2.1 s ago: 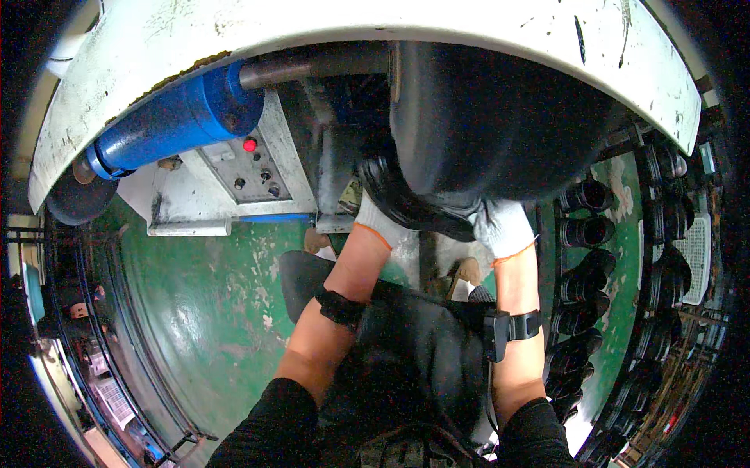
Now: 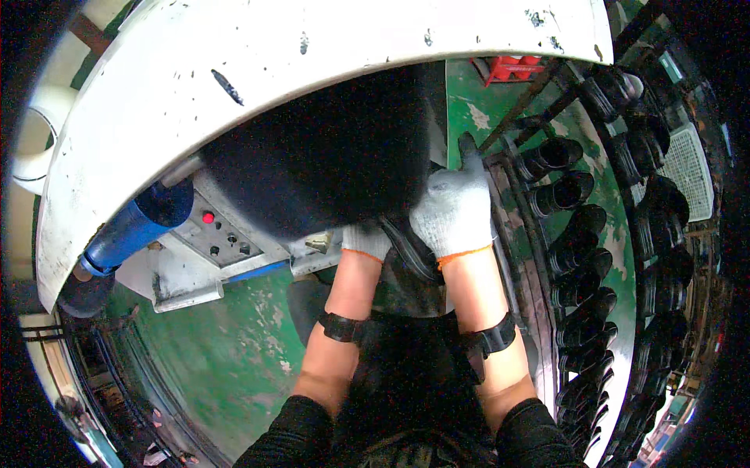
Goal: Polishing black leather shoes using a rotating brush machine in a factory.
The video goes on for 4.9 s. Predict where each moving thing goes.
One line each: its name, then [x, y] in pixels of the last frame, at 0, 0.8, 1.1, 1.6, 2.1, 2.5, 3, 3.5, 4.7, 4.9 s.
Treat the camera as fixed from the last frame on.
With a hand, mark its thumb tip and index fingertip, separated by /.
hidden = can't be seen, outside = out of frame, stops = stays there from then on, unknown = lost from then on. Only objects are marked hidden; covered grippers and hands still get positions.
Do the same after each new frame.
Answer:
black leather shoe: [408, 243] [389, 229] [396, 239] [405, 364] outside [631, 458] [630, 455] [630, 455] hidden hidden
black leather shoe: hidden hidden hidden hidden outside outside [621, 462] [543, 459] [370, 266] [409, 241]
left hand: [367, 178]/[380, 164] [348, 200]/[381, 183] [355, 207]/[397, 193] [351, 294]/[430, 281] [549, 385]/[568, 388] [542, 373]/[554, 376] [518, 366]/[531, 363] [509, 377]/[530, 374] [315, 211]/[341, 194] [377, 186]/[380, 174]
right hand: [419, 185]/[428, 187] [415, 222]/[412, 195] [411, 261]/[423, 227] [410, 434]/[417, 418] outside [621, 457]/[622, 456] [603, 458]/[602, 462] [500, 459]/[504, 445] [388, 233]/[384, 213] [429, 223]/[428, 198]

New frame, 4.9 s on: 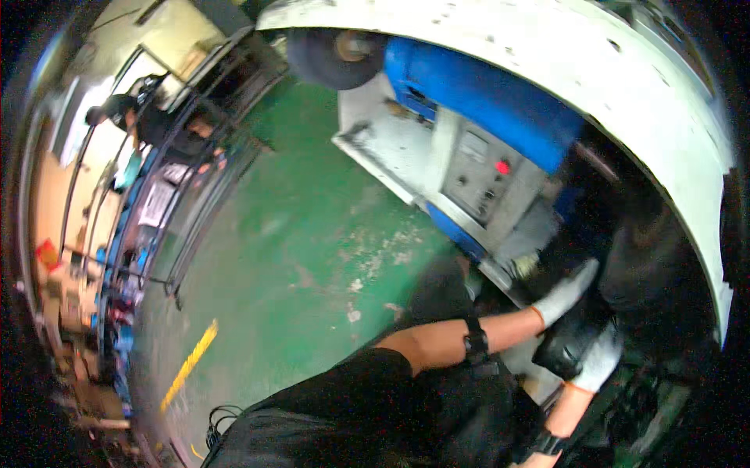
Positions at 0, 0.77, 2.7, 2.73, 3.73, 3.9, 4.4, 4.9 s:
black leather shoe: [574, 333] [573, 287] [565, 280] [563, 275] [566, 285] [570, 305] [584, 368] [577, 327]
left hand: [591, 281]/[592, 273] [570, 233]/[572, 229] [571, 251]/[582, 245] [570, 251]/[580, 244] [561, 212]/[589, 218] [569, 231]/[597, 244] [598, 334]/[613, 308] [577, 262]/[592, 264]
right hand: [588, 336]/[602, 322] [586, 307]/[592, 311] [596, 324]/[610, 304] [594, 322]/[608, 302] [591, 306]/[588, 303] [603, 313]/[606, 307] [619, 360]/[619, 354] [616, 317]/[618, 312]

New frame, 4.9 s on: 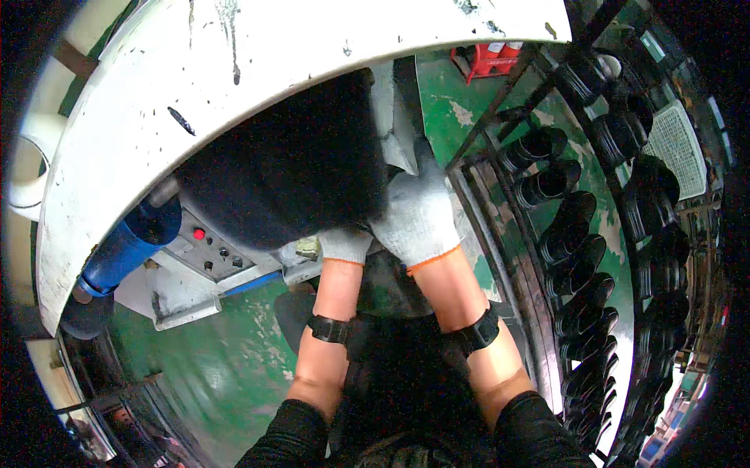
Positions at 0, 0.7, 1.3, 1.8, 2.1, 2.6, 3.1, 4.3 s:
black leather shoe: [377, 228] [390, 241] [414, 287] [607, 450] outside [637, 454] [637, 454] hidden
black leather shoe: hidden hidden hidden hidden hidden [637, 457] outside [363, 339]
left hand: [318, 195]/[338, 174] [328, 207]/[373, 181] [354, 239]/[448, 240] [566, 375]/[577, 371] [568, 367]/[565, 367] [555, 365]/[550, 362] [553, 362]/[550, 364] [293, 306]/[342, 276]
right hand: [372, 191]/[373, 182] [403, 248]/[380, 227] [433, 338]/[435, 318] outside/[603, 454] outside/[626, 467] [649, 433]/[648, 432] [580, 466]/[582, 467] [408, 300]/[392, 311]

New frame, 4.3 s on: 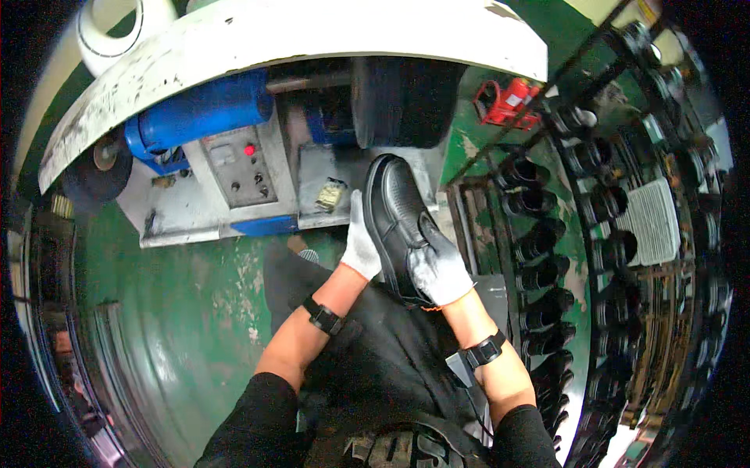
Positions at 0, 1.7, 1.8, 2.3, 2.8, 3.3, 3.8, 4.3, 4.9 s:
black leather shoe: [401, 228] [373, 179] [371, 178] [373, 210] [372, 214] [382, 196] [373, 186] [343, 160] [402, 199]
left hand: [356, 192]/[396, 185] [351, 148]/[367, 148] [346, 148]/[363, 147] [337, 145]/[354, 156] [350, 154]/[356, 155] [385, 174]/[394, 164] [381, 172]/[376, 154] [310, 137]/[332, 125] [352, 145]/[378, 137]
right hand: [429, 223]/[416, 227] [400, 174]/[404, 167] [400, 174]/[403, 167] [403, 172]/[404, 171] [404, 178]/[403, 169] [419, 174]/[423, 152] [418, 178]/[417, 169] [388, 183]/[389, 179] [414, 152]/[415, 133]

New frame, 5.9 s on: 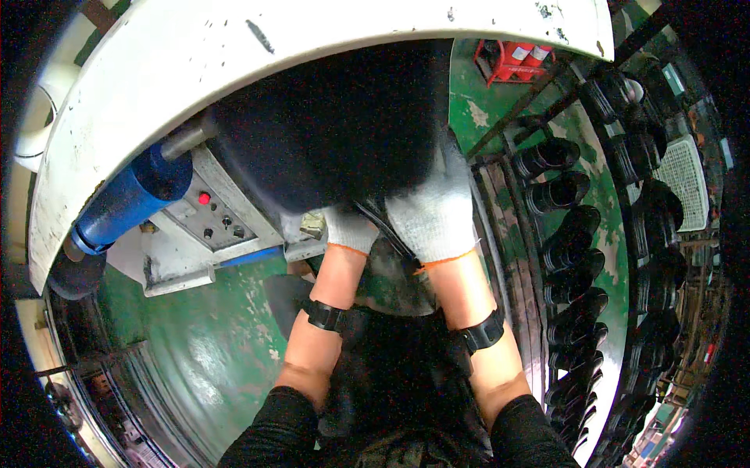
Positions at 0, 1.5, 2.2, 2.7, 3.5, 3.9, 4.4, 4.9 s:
black leather shoe: [384, 225] [541, 366] outside [603, 463] hidden hidden hidden hidden
black leather shoe: hidden hidden outside outside [543, 432] [439, 340] [407, 277] [389, 243]
left hand: [334, 172]/[360, 154] [547, 339]/[577, 340] [566, 371]/[564, 372] [563, 382]/[560, 383] [536, 376]/[553, 362] [395, 281]/[440, 270] [353, 204]/[397, 196] [319, 172]/[341, 161]
right hand: [399, 175]/[405, 161] [502, 460]/[518, 454] outside outside [515, 452]/[521, 452] [483, 327]/[454, 336] [452, 216]/[414, 221] [418, 197]/[407, 189]

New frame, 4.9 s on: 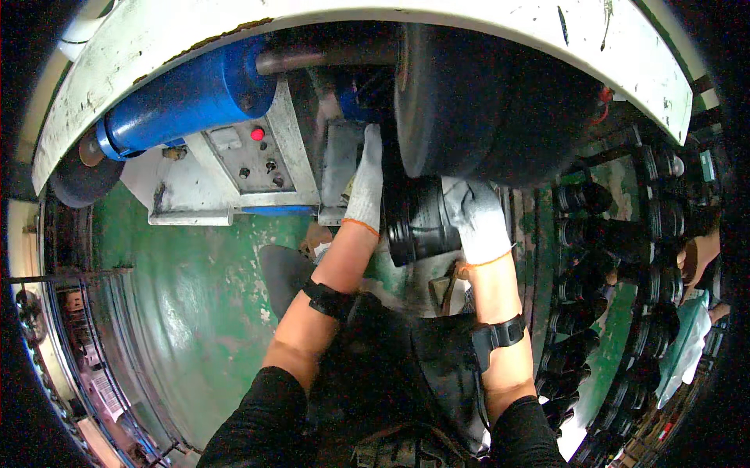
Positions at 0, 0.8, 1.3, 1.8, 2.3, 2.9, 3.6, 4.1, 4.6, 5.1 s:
black leather shoe: [417, 211] [412, 211] [400, 229] [437, 209] [437, 207] [369, 155] [454, 222] [499, 225] [460, 217] [440, 210]
left hand: [367, 126]/[387, 126] [361, 141]/[389, 149] [379, 157]/[379, 145] [417, 174]/[446, 166] [387, 141]/[410, 129] [308, 124]/[344, 103] [390, 148]/[426, 139] [473, 179]/[474, 147] [402, 145]/[427, 132] [403, 151]/[439, 142]
right hand: [452, 177]/[443, 168] [447, 195]/[445, 195] [446, 184]/[445, 164] [487, 184]/[492, 157] [481, 198]/[481, 183] [419, 198]/[424, 191] [488, 198]/[490, 191] [523, 186]/[519, 203] [483, 179]/[486, 171] [456, 213]/[448, 191]

